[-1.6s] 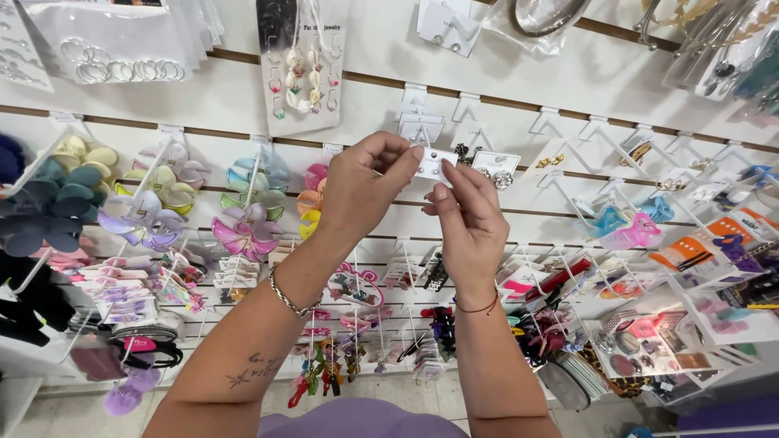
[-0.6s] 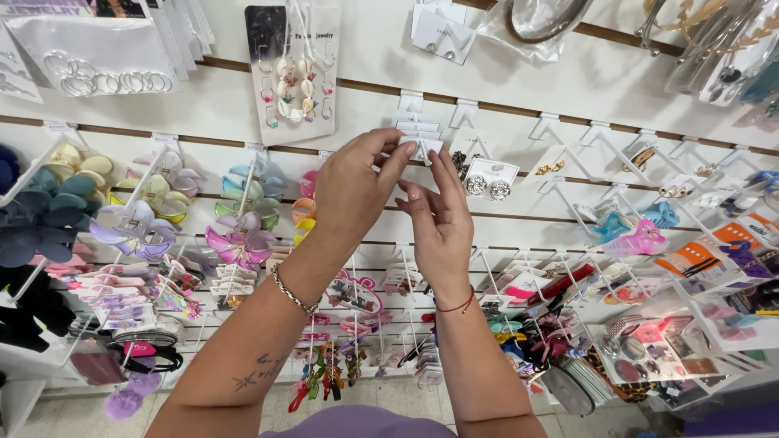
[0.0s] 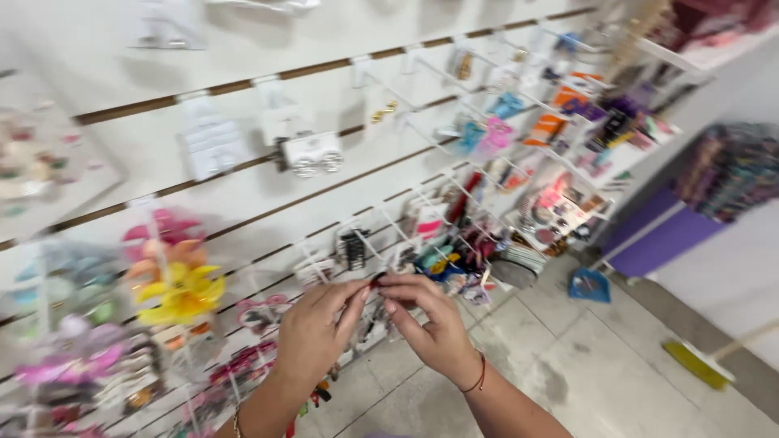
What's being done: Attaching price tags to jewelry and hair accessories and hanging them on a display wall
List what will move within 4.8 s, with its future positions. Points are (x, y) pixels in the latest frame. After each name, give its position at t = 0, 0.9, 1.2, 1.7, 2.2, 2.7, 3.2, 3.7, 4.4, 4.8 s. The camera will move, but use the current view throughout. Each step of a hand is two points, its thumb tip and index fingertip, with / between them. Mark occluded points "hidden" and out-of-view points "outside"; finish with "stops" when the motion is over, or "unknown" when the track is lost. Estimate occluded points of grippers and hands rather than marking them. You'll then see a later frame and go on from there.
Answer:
left hand: (364, 296)/(366, 284) outside outside outside outside outside outside outside outside outside
right hand: (390, 306)/(381, 293) outside outside outside outside outside outside outside outside outside

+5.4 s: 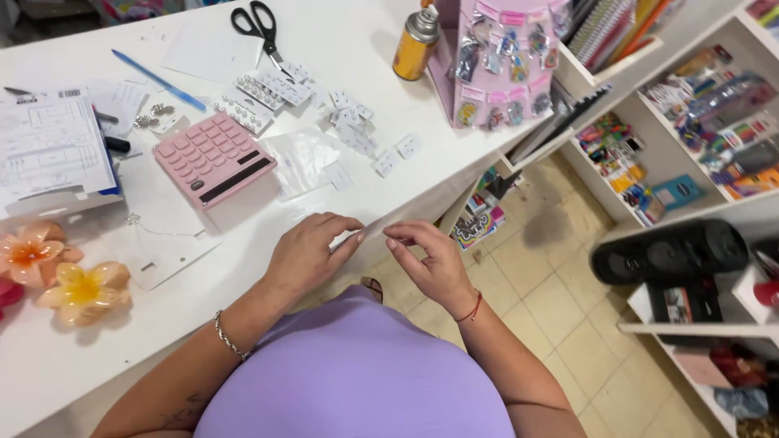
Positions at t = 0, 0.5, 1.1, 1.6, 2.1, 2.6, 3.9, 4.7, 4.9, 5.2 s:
small white earring card: hidden (367, 107) (367, 107) (358, 118) (365, 108) (382, 107) outside hidden hidden hidden
left hand: (360, 237)/(360, 226) (358, 150)/(359, 136) (345, 163)/(345, 157) (338, 161)/(341, 155) (393, 157)/(365, 136) (366, 169)/(355, 155) outside unknown
right hand: (388, 241)/(385, 230) (396, 142)/(386, 132) (386, 126)/(379, 120) (377, 126)/(368, 110) (382, 113)/(365, 104) (384, 103)/(370, 96) outside unknown

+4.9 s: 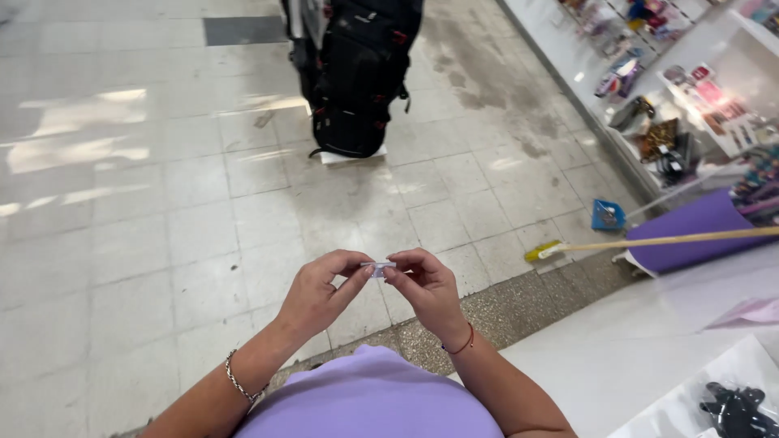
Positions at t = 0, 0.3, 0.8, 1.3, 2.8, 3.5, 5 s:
small white earring card: (379, 268) (458, 191) (524, 63) outside outside outside outside
left hand: (373, 273)/(375, 263) (453, 184)/(455, 184) (521, 53)/(523, 60) outside outside outside outside
right hand: (388, 275)/(393, 262) (464, 198)/(467, 190) (532, 65)/(531, 66) outside outside outside outside

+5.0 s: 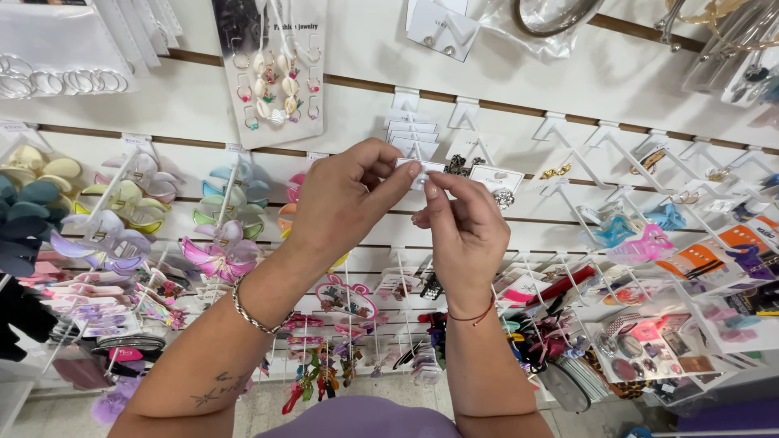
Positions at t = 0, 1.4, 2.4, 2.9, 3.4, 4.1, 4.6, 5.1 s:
small white earring card: (421, 173) (395, 133) hidden hidden hidden hidden hidden hidden
left hand: (412, 169)/(403, 175) (554, 418)/(556, 411) outside unknown
right hand: (435, 186)/(436, 176) outside/(578, 433) outside unknown

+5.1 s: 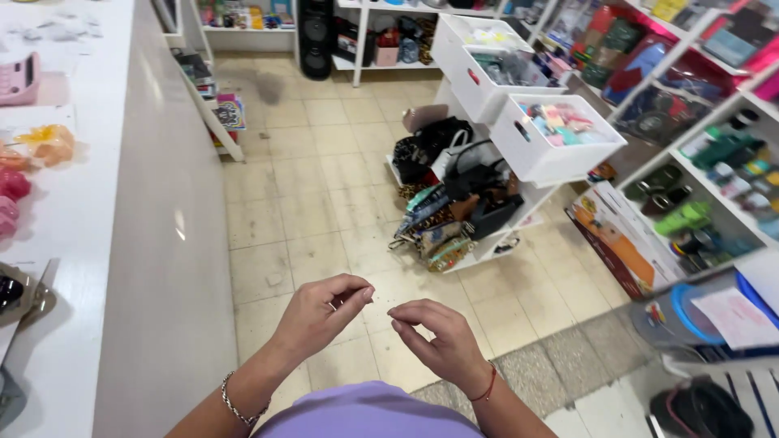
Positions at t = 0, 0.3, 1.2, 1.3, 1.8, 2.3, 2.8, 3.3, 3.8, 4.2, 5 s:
small white earring card: hidden hidden hidden hidden hidden hidden hidden hidden hidden (48, 18) (275, 164)
left hand: (370, 294)/(371, 299) (312, 179)/(315, 185) (92, 86)/(94, 89) (80, 81)/(81, 84) (59, 39)/(59, 42) (68, 36)/(71, 42) (57, 18)/(59, 28) (56, 14)/(57, 26) (58, 14)/(57, 25) (63, 15)/(35, 21) (284, 165)/(277, 173)
right hand: (395, 324)/(391, 316) (347, 177)/(342, 174) (108, 68)/(100, 67) (92, 62)/(84, 61) (67, 26)/(59, 27) (76, 30)/(68, 30) (66, 31)/(49, 27) (51, 31)/(39, 34) (40, 25)/(21, 30) (55, 12)/(51, 13) (265, 160)/(266, 162)

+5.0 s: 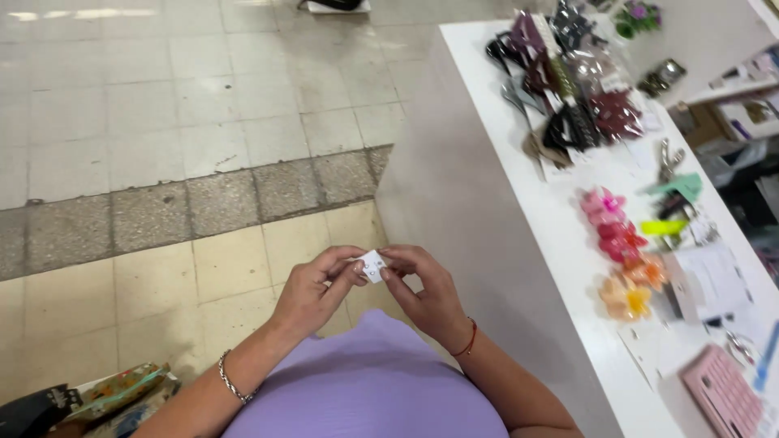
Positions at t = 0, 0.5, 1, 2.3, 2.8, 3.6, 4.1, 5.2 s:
small white earring card: (371, 265) (298, 100) outside outside outside outside outside outside
left hand: (359, 269)/(366, 250) (286, 104)/(291, 99) outside outside outside outside outside outside
right hand: (385, 272)/(382, 254) (313, 100)/(303, 86) outside outside outside outside outside outside

